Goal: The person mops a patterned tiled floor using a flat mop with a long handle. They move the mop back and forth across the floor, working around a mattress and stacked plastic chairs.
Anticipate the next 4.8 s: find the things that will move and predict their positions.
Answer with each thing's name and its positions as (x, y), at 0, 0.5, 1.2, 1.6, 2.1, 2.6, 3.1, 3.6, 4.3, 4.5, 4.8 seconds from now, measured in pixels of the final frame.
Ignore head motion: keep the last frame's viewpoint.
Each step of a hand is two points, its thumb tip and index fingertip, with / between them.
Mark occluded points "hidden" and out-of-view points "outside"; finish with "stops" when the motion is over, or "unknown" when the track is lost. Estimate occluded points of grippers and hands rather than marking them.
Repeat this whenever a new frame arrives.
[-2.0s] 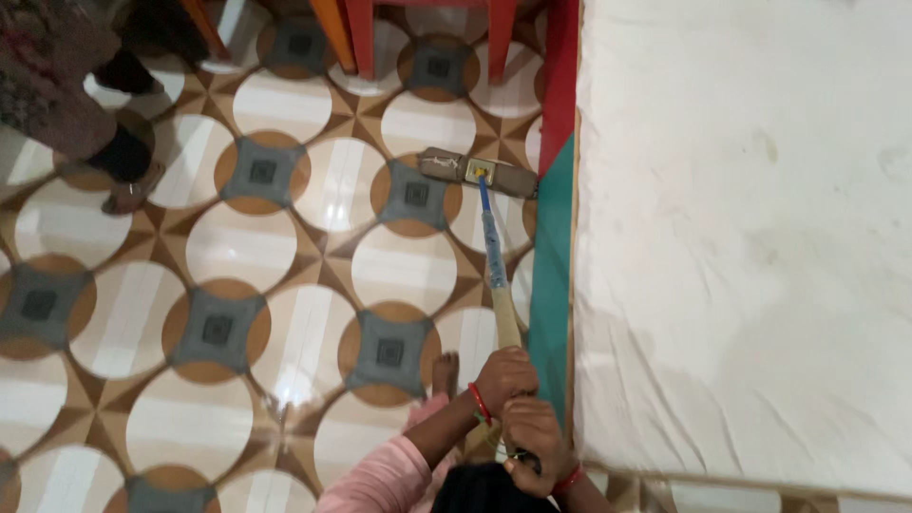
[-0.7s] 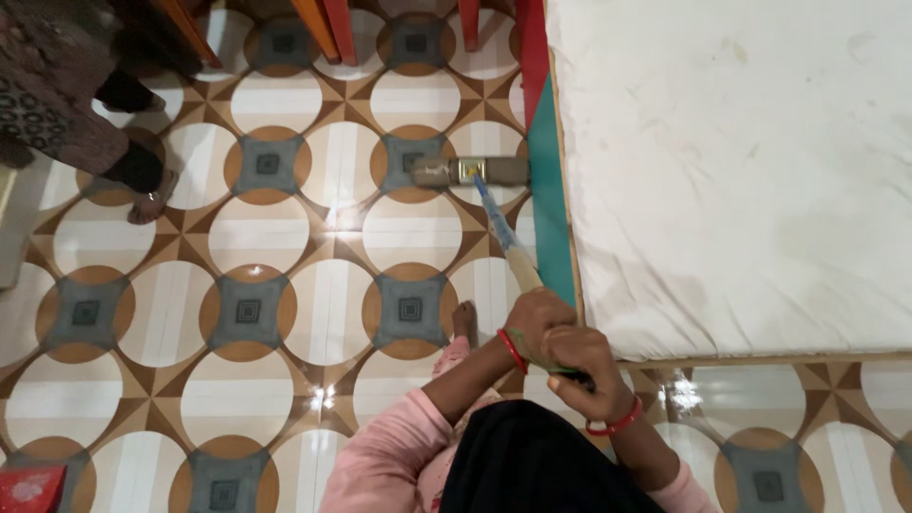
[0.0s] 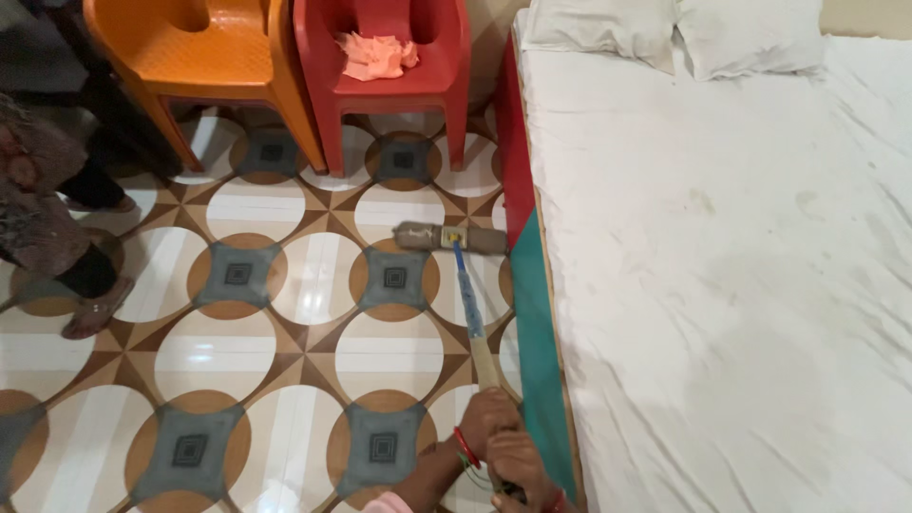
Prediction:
flat mop with long handle: (472, 313) (473, 263) (426, 339) (443, 317) (454, 235) (464, 283) (492, 378) (493, 307) (475, 231) (473, 271) (480, 344)
left hand: (524, 434)/(512, 426) (502, 371)/(491, 365) (499, 479)/(490, 459) (511, 476)/(502, 452) (488, 341)/(475, 335) (512, 397)/(498, 385) (563, 478)/(548, 463) (541, 414)/(530, 410) (510, 340)/(499, 331) (520, 378)/(513, 363) (548, 463)/(536, 444)
right hand: (489, 493)/(509, 481) (484, 403)/(493, 395) outside outside (454, 364)/(466, 358) (489, 428)/(506, 417) outside (519, 453)/(526, 441) (494, 367)/(499, 357) (503, 421)/(509, 406) outside/(537, 506)

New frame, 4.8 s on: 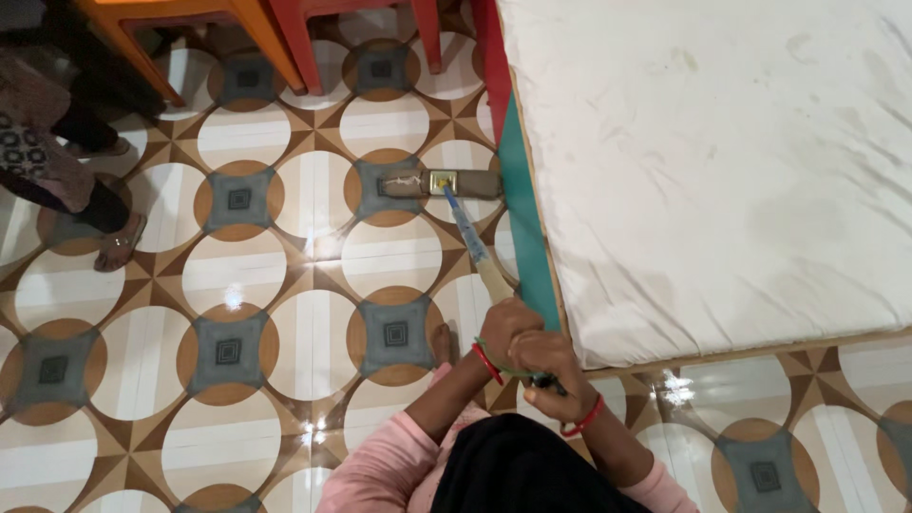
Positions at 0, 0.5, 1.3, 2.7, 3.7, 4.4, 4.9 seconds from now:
flat mop with long handle: (473, 244) (459, 211) (465, 177) (476, 130) (469, 250) (454, 169) (442, 116)
left hand: (546, 351)/(534, 336) (525, 321)/(513, 314) (512, 295)/(500, 288) (527, 239)/(515, 232) (524, 370)/(517, 352) (509, 287)/(499, 279) (477, 231)/(472, 220)
right hand: (527, 391)/(536, 381) (503, 362)/(509, 352) (488, 319)/(499, 310) (512, 264)/(519, 250) (512, 409)/(525, 394) (481, 304)/(489, 299) (454, 233)/(462, 223)

